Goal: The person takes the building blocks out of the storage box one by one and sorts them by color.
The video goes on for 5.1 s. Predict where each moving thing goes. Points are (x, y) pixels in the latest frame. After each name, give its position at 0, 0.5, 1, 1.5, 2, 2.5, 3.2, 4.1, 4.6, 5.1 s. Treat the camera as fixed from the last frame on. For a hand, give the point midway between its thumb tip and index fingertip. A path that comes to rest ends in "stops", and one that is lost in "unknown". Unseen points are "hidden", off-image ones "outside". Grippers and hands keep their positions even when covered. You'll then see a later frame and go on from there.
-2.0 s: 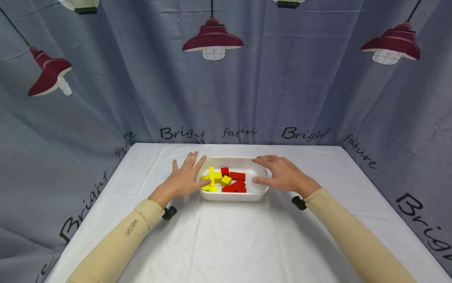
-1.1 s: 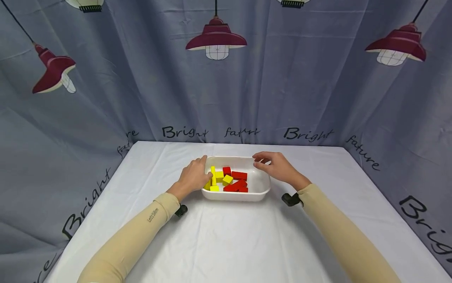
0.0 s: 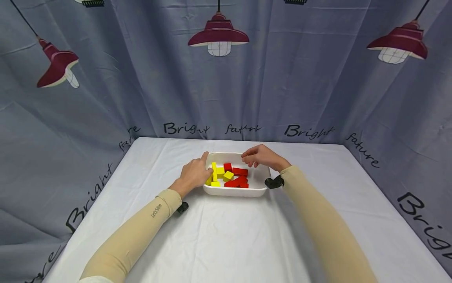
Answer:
red rectangular block: (240, 172) (240, 172) (240, 172) (240, 172) (239, 172) (239, 172) (242, 167) (257, 153) (270, 154) (274, 158)
right hand: (248, 158) (246, 164) (246, 169) (249, 171) (251, 174) (251, 174) (253, 169) (268, 155) (281, 156) (285, 161)

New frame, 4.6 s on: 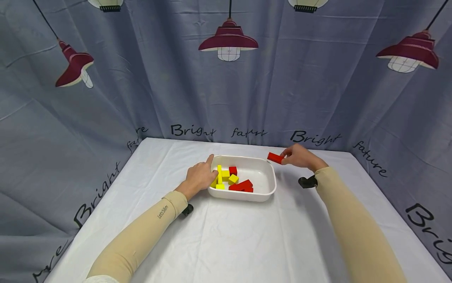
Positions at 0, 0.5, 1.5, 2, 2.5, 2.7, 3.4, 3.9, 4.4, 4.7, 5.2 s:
red rectangular block: (275, 158) (279, 163) (281, 169) (281, 168) (280, 167) (280, 167) (280, 167) (280, 167) hidden hidden hidden
right hand: (286, 161) (290, 166) (291, 170) (292, 169) (291, 168) (290, 167) (283, 165) (277, 169) (269, 174) (263, 177) (256, 179)

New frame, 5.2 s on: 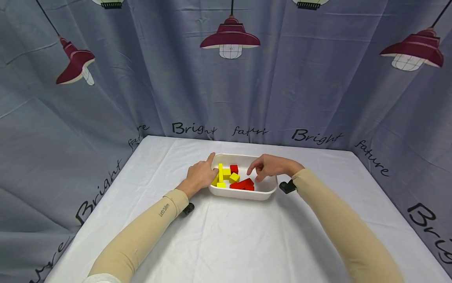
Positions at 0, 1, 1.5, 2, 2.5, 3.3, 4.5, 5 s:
red cube block: (249, 189) (249, 189) (248, 187) (250, 186) (250, 186) (250, 185) (260, 166) (272, 159)
right hand: (258, 178) (253, 187) (254, 185) (253, 184) (257, 183) (258, 184) (268, 167) (280, 160)

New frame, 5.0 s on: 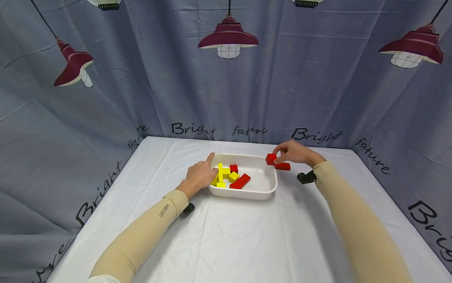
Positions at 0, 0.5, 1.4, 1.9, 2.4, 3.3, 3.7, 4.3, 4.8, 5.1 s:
red cube block: (271, 159) (284, 158) (296, 161) (296, 166) stops
right hand: (279, 159) (292, 158) (304, 161) (304, 165) (303, 165) (287, 163) (278, 165) (264, 169) (255, 171) (250, 171)

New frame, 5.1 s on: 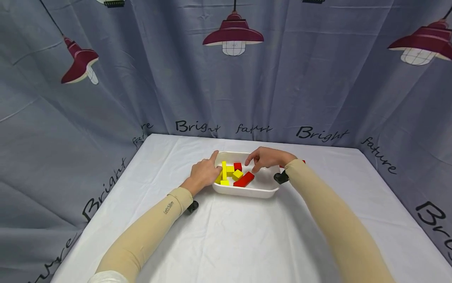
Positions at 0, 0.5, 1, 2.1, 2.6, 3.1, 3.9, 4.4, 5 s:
red rectangular block: (246, 178) (246, 178) (245, 179) (251, 173) (261, 165) (274, 159) (294, 158) (306, 158) (316, 161)
right hand: (254, 170) (253, 174) (253, 178) (260, 172) (270, 164) (283, 160) (304, 159) (315, 159) (326, 163)

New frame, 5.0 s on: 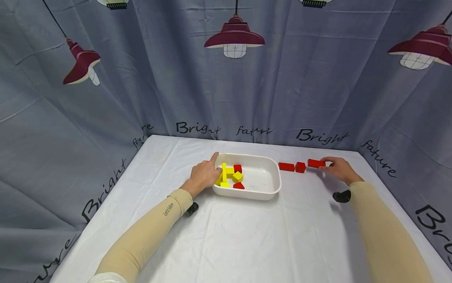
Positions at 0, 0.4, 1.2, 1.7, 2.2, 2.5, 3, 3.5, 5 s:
right hand: (326, 165) (326, 169) (322, 170) (313, 164) (299, 161) (291, 161) (275, 163) (261, 164) (245, 169)

